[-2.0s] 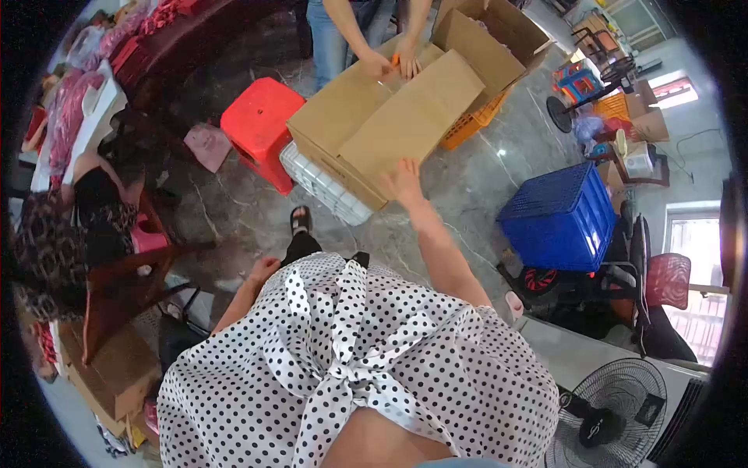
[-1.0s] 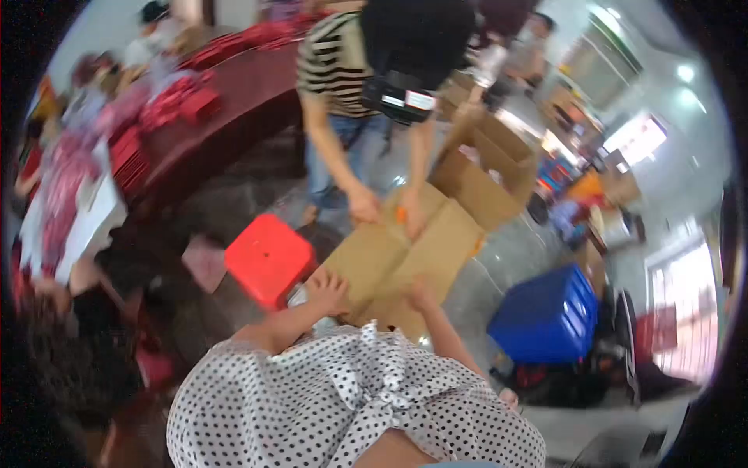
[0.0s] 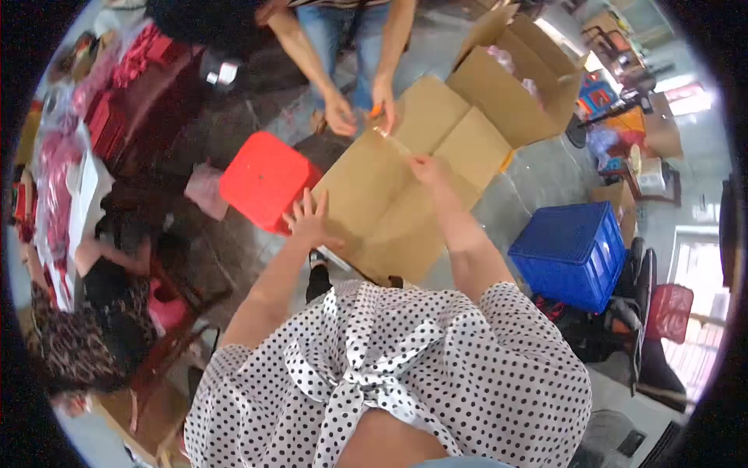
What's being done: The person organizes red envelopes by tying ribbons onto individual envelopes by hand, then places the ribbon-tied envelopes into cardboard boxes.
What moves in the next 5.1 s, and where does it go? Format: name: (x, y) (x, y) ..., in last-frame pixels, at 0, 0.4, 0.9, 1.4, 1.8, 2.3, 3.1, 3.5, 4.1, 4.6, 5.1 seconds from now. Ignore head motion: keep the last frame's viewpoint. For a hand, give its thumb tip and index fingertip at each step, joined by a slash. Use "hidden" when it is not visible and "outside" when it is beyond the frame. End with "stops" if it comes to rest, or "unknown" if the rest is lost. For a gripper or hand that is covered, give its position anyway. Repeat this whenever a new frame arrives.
cardboard box of red envelopes: (407, 187) (403, 200) (403, 200) (403, 200) (403, 200) (397, 207) (404, 220) (388, 208) (378, 215) (388, 206) (395, 192)
strip of clear packing tape: (395, 143) (397, 148) (397, 154) (398, 157) (395, 160) (404, 151) (530, 276) (491, 268) hidden hidden hidden
right hand: (406, 161)/(409, 162) (406, 169)/(413, 170) (408, 172)/(424, 159) (404, 181)/(419, 166) (403, 184)/(415, 172) (414, 178)/(420, 176) (515, 255)/(504, 250) (496, 281)/(496, 282) (429, 254)/(450, 238) (418, 236)/(427, 233) (403, 255)/(418, 238)

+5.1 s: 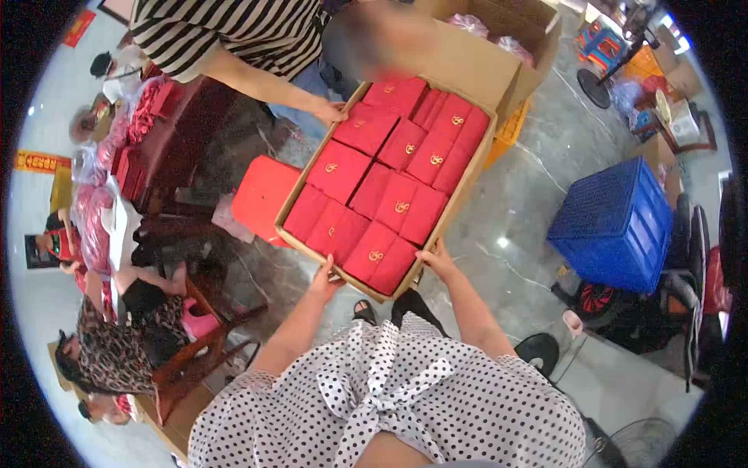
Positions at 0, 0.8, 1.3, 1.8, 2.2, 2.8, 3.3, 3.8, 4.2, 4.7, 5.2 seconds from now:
cardboard box of red envelopes: (386, 181) (373, 184) (336, 219) stops
stack of red envelopes: (380, 257) (380, 257) (380, 257) (362, 255) (369, 263) (370, 267) (376, 264) (371, 269) (386, 268) (373, 267) (356, 271)
left hand: (327, 255)/(332, 259) (307, 273)/(315, 275) (279, 240)/(282, 235) (315, 253)/(316, 245) (332, 255)/(328, 239) (336, 268)/(337, 255) (358, 282)/(341, 250) (345, 276)/(332, 249) (353, 284)/(344, 258) (327, 277)/(330, 260) (327, 277)/(341, 264)
right hand: (416, 249)/(432, 228) (407, 266)/(431, 254) (365, 277)/(389, 268) (368, 265)/(366, 267) (360, 262)/(376, 264) (355, 268)/(386, 270) (354, 276)/(387, 271) (360, 278)/(380, 270) (364, 285)/(380, 280) (376, 270)/(367, 271) (350, 280)/(366, 277)

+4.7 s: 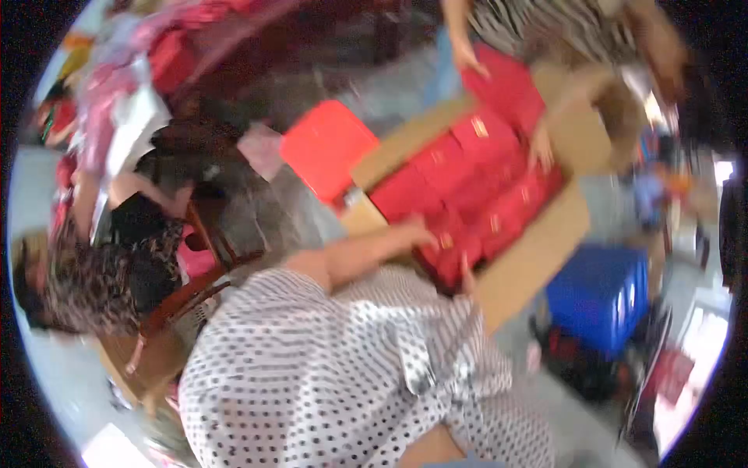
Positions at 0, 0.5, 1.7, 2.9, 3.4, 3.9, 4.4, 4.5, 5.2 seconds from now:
stack of red envelopes: (448, 248) (443, 249) (430, 241) (427, 243) (428, 240) (426, 240) (428, 240) (430, 241) (475, 277)
left hand: (433, 252)/(429, 234) (437, 253)/(444, 242) (449, 238)/(438, 204) (443, 250)/(434, 202) (439, 248)/(429, 201) (435, 247)/(429, 199) (434, 245)/(429, 198) (438, 248)/(432, 198) (452, 257)/(460, 246)
right hand: (464, 255)/(448, 252) (458, 263)/(456, 260) (458, 246)/(448, 242) (453, 247)/(453, 250) (452, 247)/(467, 239) (453, 247)/(467, 244) (451, 247)/(459, 242) (452, 248)/(462, 242) (479, 285)/(488, 277)

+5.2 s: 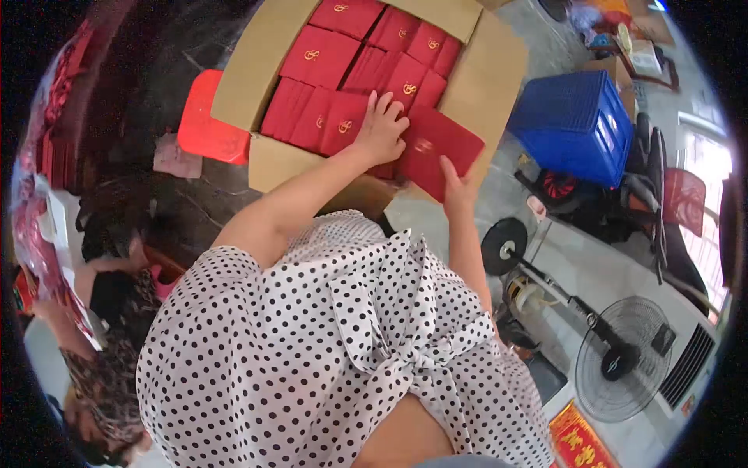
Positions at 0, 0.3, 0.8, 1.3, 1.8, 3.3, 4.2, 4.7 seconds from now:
stack of red envelopes: (438, 150) (450, 165) (308, 142) (129, 173) (66, 138) (92, 37) (96, 27) (89, 43)
left hand: (400, 140)/(402, 125) (392, 149)/(392, 134) (256, 120)/(280, 110) (114, 173)/(121, 164) (66, 160)/(72, 144) (83, 40)/(84, 45) (101, 36)/(90, 42) (95, 51)/(82, 59)
right hand: (444, 156)/(451, 143) (466, 174)/(467, 164) (330, 136)/(330, 118) (127, 167)/(131, 155) (78, 136)/(80, 120) (93, 31)/(99, 19) unknown

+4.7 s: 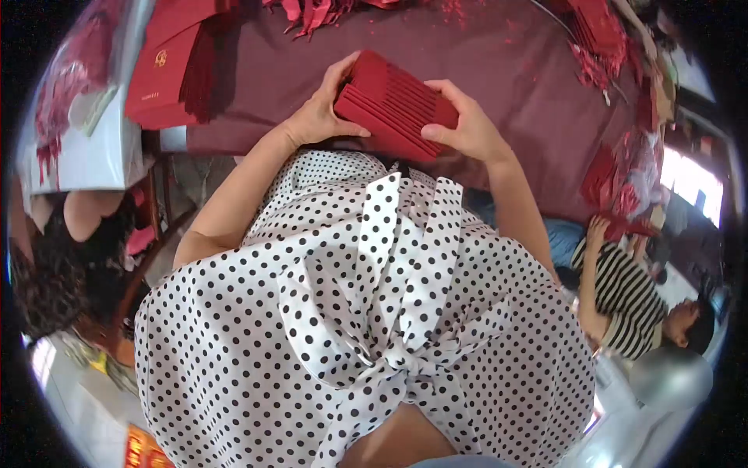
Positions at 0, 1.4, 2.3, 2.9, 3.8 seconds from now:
stack of red envelopes: (395, 105) (316, 80) (469, 35) (375, 64) (400, 38)
left hand: (368, 132)/(360, 64) (296, 88)/(289, 77) (312, 53)/(304, 54) (316, 73)/(322, 70) (403, 48)/(366, 19)
right hand: (419, 129)/(420, 91) (429, 55)/(452, 33) (503, 38)/(505, 29) (340, 89)/(357, 59) (409, 42)/(415, 16)

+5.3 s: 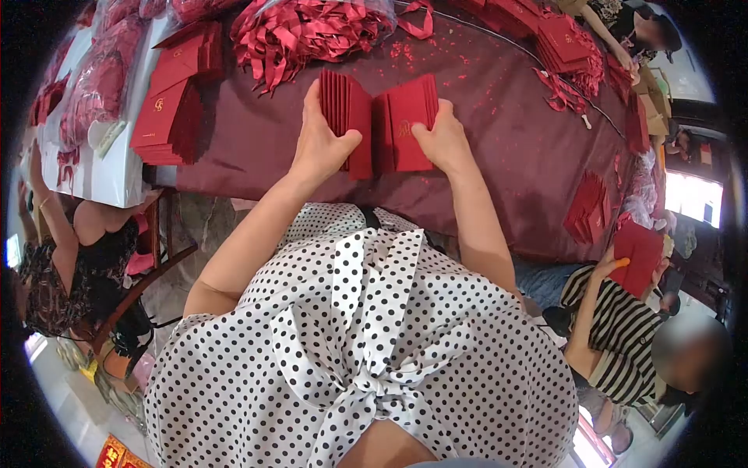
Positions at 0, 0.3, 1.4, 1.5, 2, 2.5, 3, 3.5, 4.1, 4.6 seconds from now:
small stack of red envelopes: (409, 124) (439, 124) hidden hidden hidden hidden hidden hidden hidden hidden
right hand: (412, 121)/(434, 104) (460, 117)/(464, 109) (383, 123)/(379, 111) (389, 111)/(378, 108) (377, 108)/(381, 93) (376, 115)/(382, 94) (369, 108)/(380, 97) (369, 106)/(372, 101) (349, 108)/(362, 100) (348, 110)/(358, 93)

